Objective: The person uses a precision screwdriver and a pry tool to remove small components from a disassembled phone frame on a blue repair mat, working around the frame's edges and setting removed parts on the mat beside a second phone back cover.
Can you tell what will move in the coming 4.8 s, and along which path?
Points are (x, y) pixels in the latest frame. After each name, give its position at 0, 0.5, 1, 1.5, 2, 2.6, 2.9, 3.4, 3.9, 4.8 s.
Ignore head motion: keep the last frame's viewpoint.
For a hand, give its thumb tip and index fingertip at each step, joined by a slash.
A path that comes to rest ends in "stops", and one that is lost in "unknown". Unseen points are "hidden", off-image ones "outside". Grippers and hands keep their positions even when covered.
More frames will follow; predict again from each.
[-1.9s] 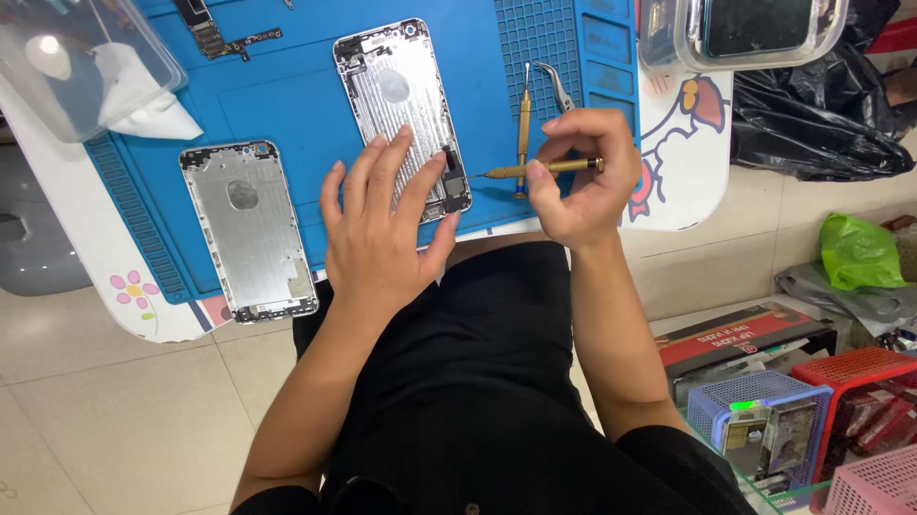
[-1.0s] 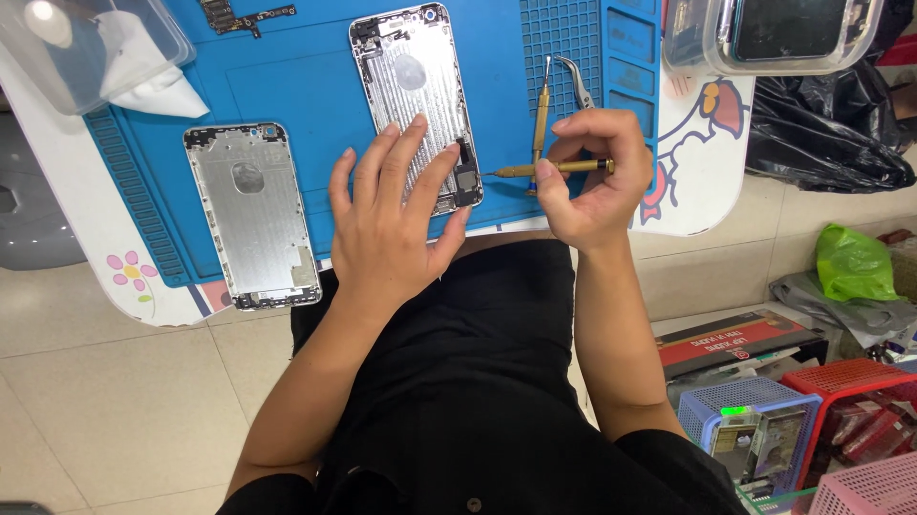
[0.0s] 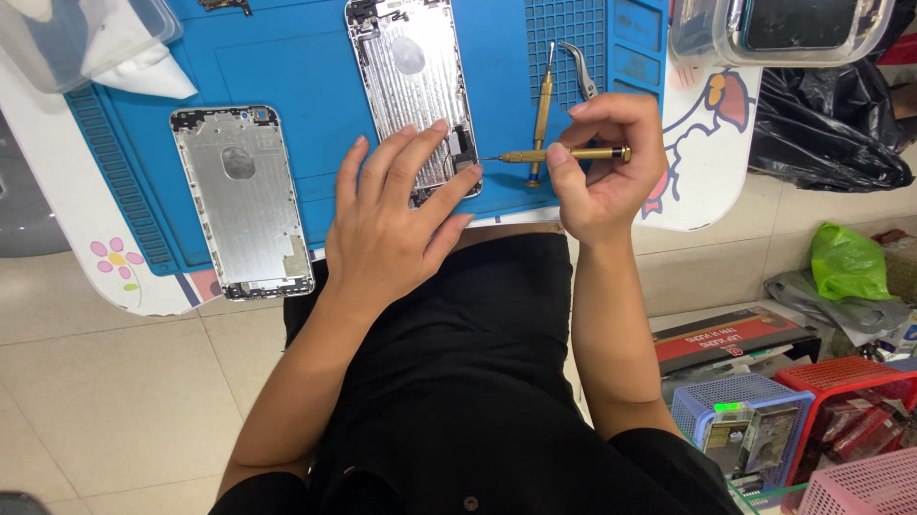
gold precision screwdriver with cross-marked black cap: (559, 154) (561, 153) (565, 150) (560, 148) (523, 144) (514, 143) (510, 149) (520, 152) (509, 152) (510, 146)
left hand: (469, 221)/(474, 175) (466, 218)/(473, 164) (468, 220)/(458, 170) (469, 221)/(444, 144) stops
right hand: (556, 141)/(589, 113) (561, 141)/(593, 118) (567, 136)/(598, 116) (544, 151)/(562, 136) (527, 133)/(516, 127) (508, 129)/(505, 132) (505, 134)/(504, 137) (518, 147)/(513, 136) (498, 138)/(500, 141) (503, 134)/(505, 134)

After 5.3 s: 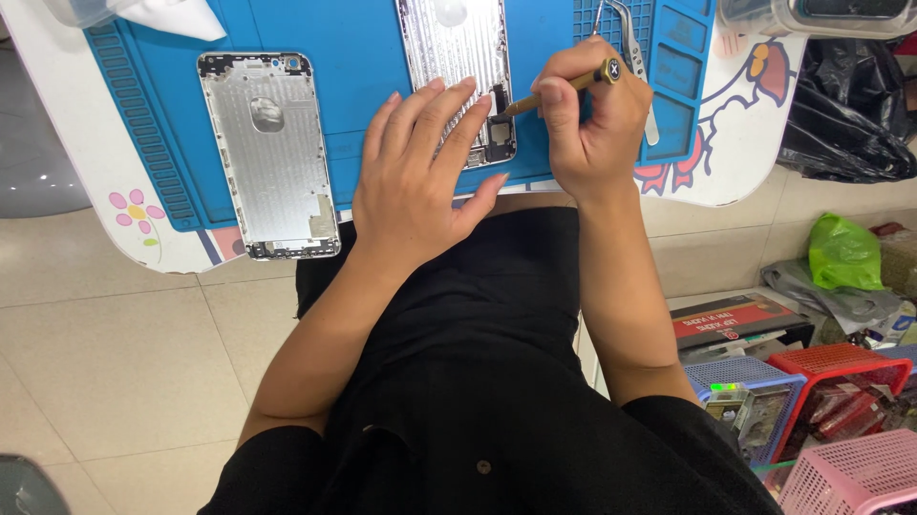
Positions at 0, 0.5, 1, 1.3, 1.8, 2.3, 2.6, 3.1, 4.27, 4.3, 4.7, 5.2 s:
gold precision screwdriver with cross-marked black cap: (559, 92) (540, 113) (524, 118) (522, 110) (521, 111) (529, 139) (520, 138) (534, 132) (543, 131) (542, 131) (552, 133) (595, 127)
left hand: (499, 179)/(483, 101) (497, 183)/(485, 105) (495, 184)/(482, 112) (497, 182)/(479, 122) (498, 183)/(479, 120) (495, 183)/(484, 106) (500, 180)/(481, 115) (497, 184)/(483, 108) stops
right hand: (543, 74)/(548, 84) (497, 124)/(527, 111) (499, 116)/(528, 109) (480, 112)/(524, 104) (485, 109)/(518, 91) (495, 144)/(518, 131) (496, 143)/(499, 123) (506, 142)/(508, 108) (520, 137)/(512, 104) (519, 137)/(511, 104) (541, 135)/(526, 81) (584, 130)/(593, 84)

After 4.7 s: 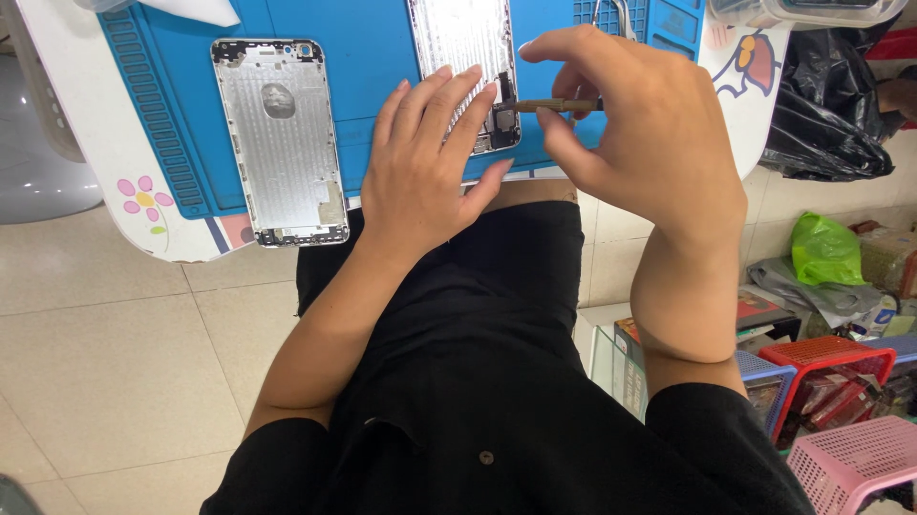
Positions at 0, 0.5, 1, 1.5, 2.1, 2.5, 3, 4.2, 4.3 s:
gold precision screwdriver with cross-marked black cap: (559, 106) (595, 106) (589, 100) (588, 96) (602, 74) (604, 79) (604, 76) (584, 113) (578, 124)
left hand: (502, 165)/(489, 87) (502, 164)/(490, 90) (504, 162)/(490, 84) (503, 161)/(489, 82) (504, 159)/(493, 121) (504, 157)/(496, 113) (505, 156)/(499, 98) stops
right hand: (547, 110)/(535, 54) (585, 111)/(594, 63) (571, 102)/(585, 52) (570, 99)/(585, 50) (597, 64)/(616, 51) (596, 69)/(618, 57) (600, 69)/(615, 65) (557, 110)/(569, 104) (540, 124)/(559, 116)

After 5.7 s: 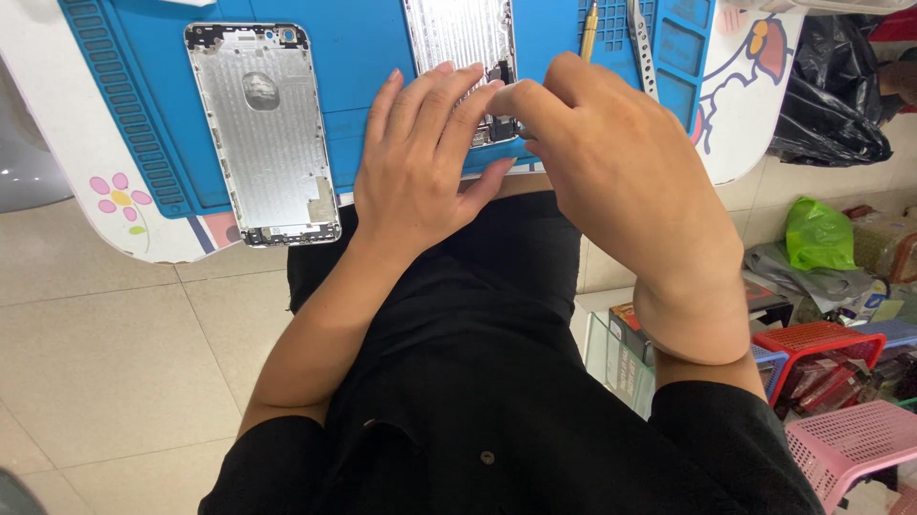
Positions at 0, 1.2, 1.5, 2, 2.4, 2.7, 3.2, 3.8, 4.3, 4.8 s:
gold precision screwdriver with cross-marked black cap: (527, 132) (530, 135) (530, 146) (560, 136) (580, 133) (596, 112) (612, 93) (655, 53) (602, 79) (601, 75)
right hand: (531, 140)/(513, 105) (532, 126)/(547, 90) (527, 137)/(542, 101) (544, 142)/(525, 101) (558, 146)/(514, 79) (552, 122)/(534, 36) (590, 73)/(628, 9) (672, 64)/(702, 22) (618, 71)/(606, 67) (623, 65)/(606, 65)

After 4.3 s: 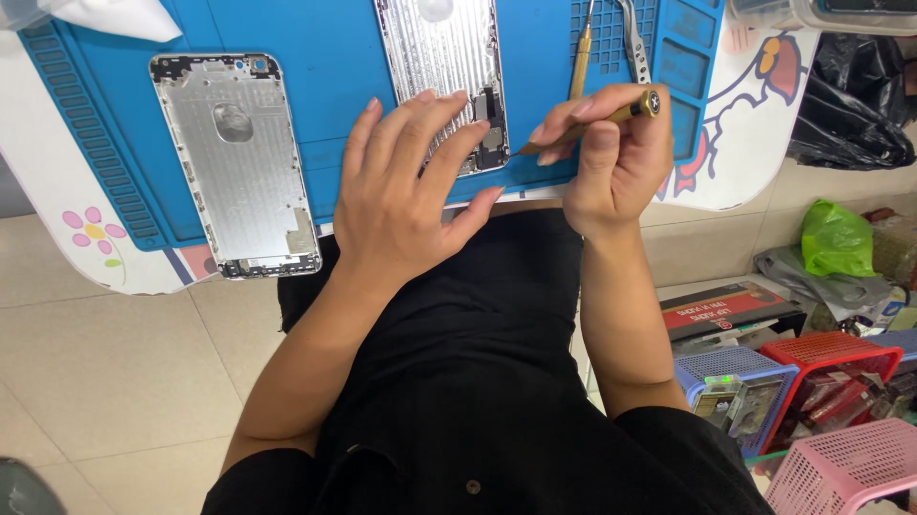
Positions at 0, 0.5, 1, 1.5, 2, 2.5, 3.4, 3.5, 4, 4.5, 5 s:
gold precision screwdriver with cross-marked black cap: (587, 127) (587, 122) (582, 121) (590, 117) (587, 113) (580, 118) (448, 192) (372, 229) (245, 323) (135, 446) (436, 442)
left hand: (491, 188)/(478, 129) (493, 187)/(478, 128) (493, 187)/(477, 128) (487, 190)/(478, 128) (485, 190)/(476, 128) (482, 194)/(474, 131) (263, 338)/(232, 303) (213, 353)/(176, 324) (124, 402)/(77, 380) (28, 394)/outside (243, 396)/(241, 367)
right hand: (603, 123)/(593, 112) (609, 115)/(594, 109) (596, 115)/(584, 105) (609, 116)/(598, 98) (604, 108)/(595, 95) (595, 109)/(586, 95) (457, 196)/(473, 169) (379, 246)/(401, 206) (266, 368)/(280, 307) (136, 489)/(157, 424) (487, 483)/(471, 419)

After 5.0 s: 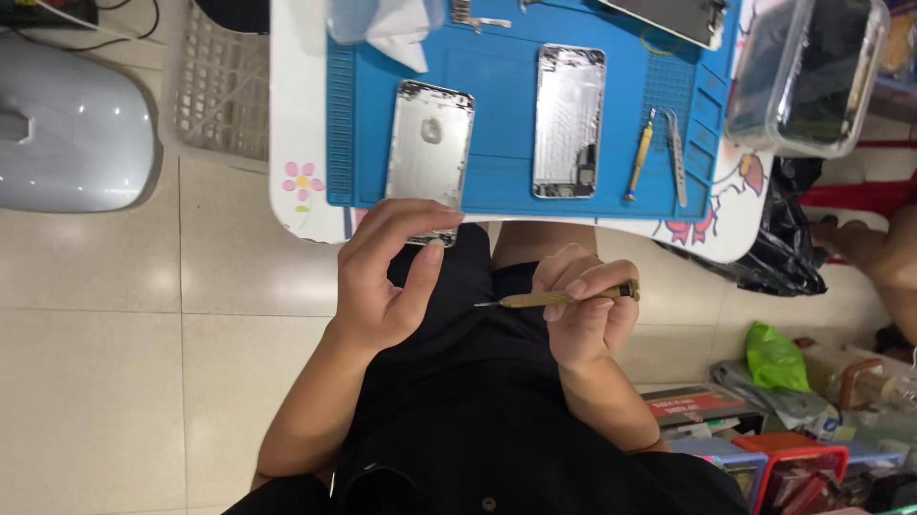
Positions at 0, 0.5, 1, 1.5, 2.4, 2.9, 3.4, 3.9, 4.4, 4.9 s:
gold precision screwdriver with cross-marked black cap: (559, 298) (649, 263) (656, 168) (648, 141) (639, 145) (638, 144) (638, 146) (634, 141) (640, 124) hidden
left hand: (440, 245)/(451, 220) (560, 211)/(571, 188) (584, 183)/(591, 170) (574, 174)/(586, 165) (576, 179)/(585, 171) (577, 181)/(586, 174) (575, 182)/(584, 175) (574, 184)/(582, 176) (570, 183)/(579, 177) (567, 183)/(577, 177)
right hand: (605, 307)/(580, 288) (695, 264)/(655, 260) (654, 161)/(644, 158) (639, 137)/(635, 137) (631, 136)/(628, 138) (631, 135)/(629, 138) (630, 137)/(629, 139) (611, 132)/(630, 132) (616, 134)/(628, 113) (614, 135)/(638, 136)

